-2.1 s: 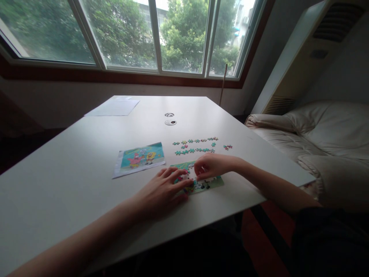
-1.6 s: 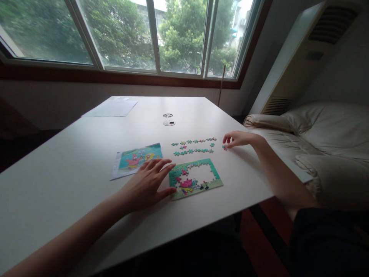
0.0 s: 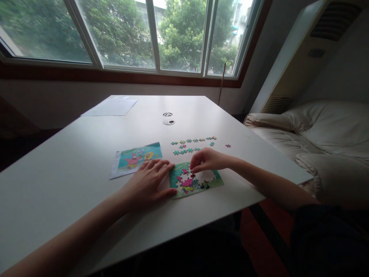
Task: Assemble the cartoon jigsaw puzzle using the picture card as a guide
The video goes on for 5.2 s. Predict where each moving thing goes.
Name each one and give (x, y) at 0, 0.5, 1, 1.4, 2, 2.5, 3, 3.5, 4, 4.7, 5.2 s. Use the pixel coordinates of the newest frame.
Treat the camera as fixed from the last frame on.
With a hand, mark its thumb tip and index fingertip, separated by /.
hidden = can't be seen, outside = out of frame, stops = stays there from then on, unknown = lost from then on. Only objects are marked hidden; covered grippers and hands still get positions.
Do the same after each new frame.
pink jigsaw piece: (228, 145) (228, 145) (228, 145) (228, 145) (222, 145) (218, 142) (208, 146) (193, 166) (189, 175) stops
left hand: (176, 190)/(176, 166) (176, 189)/(176, 166) (176, 190)/(176, 166) (176, 189)/(176, 166) (175, 189)/(176, 166) (175, 189)/(176, 166) (175, 189)/(176, 166) (176, 188)/(176, 165) (176, 189)/(177, 166) (179, 190)/(182, 171) (182, 194)/(189, 175)
right hand: (193, 174)/(192, 171) (192, 175)/(192, 173) (206, 148)/(206, 148) (228, 143)/(229, 142) (224, 149)/(225, 145) (219, 148)/(220, 145) (212, 147)/(208, 145) (196, 167)/(195, 164) (190, 176)/(191, 173) stops

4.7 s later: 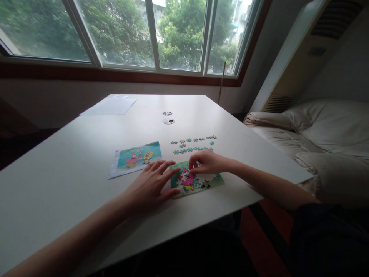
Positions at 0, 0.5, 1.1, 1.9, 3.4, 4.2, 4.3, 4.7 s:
pink and teal jigsaw piece: (182, 145) (182, 145) (182, 145) (183, 145) (183, 168) (182, 177) (182, 176) (185, 173)
left hand: (179, 189)/(182, 170) (181, 194)/(188, 175) (181, 193)/(188, 175) (175, 185)/(176, 165) stops
right hand: (191, 173)/(191, 171) (190, 175)/(191, 171) (190, 172)/(192, 170) (187, 146)/(187, 145) (183, 170)/(181, 167) (182, 178)/(181, 174) (183, 176)/(181, 173) (186, 164)/(185, 164)

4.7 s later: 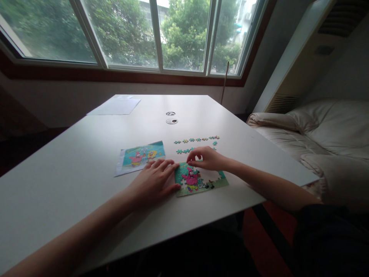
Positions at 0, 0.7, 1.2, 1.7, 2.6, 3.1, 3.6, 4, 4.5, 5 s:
left hand: (179, 185)/(181, 165) (179, 185)/(180, 167) (179, 185)/(179, 166) (177, 183)/(177, 165) (173, 182)/(176, 176) (172, 187)/(176, 188) (172, 190)/(176, 189) stops
right hand: (190, 164)/(189, 164) (185, 177)/(188, 171) (210, 182)/(204, 165) (216, 173)/(213, 160) (220, 153)/(223, 150) (227, 147)/(226, 144) (220, 145)/(216, 142) (218, 147)/(216, 144) (219, 146)/(218, 145) (224, 139)/(223, 139)

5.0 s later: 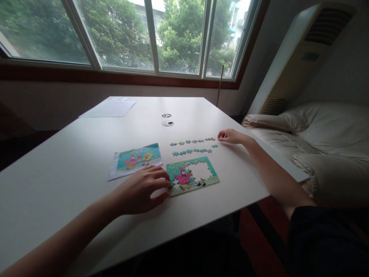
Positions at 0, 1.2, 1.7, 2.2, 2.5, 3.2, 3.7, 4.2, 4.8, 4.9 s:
cartoon jigsaw puzzle board: (193, 175) (193, 175) (193, 175) (193, 175) (193, 175) (193, 175) (193, 175) (193, 176) (186, 179) (183, 180)
teal jigsaw piece: (182, 153) (182, 153) (182, 153) (182, 152) (179, 166) (175, 183) (175, 181) (176, 182) hidden hidden
left hand: (167, 193)/(172, 193) (168, 193)/(172, 193) (168, 193)/(172, 193) (165, 195)/(172, 193) (160, 191)/(168, 187) (160, 192)/(168, 189) (160, 192)/(168, 188) (164, 195)/(173, 186) (164, 191)/(165, 189) (164, 189)/(167, 186)
right hand: (219, 140)/(219, 140) (199, 150)/(196, 151) (186, 155)/(184, 153) (183, 156)/(182, 153) (180, 168)/(178, 166) (175, 186)/(174, 181) (175, 181)/(174, 172) (210, 162)/(212, 157) (205, 166)/(207, 162) (204, 167)/(206, 163)

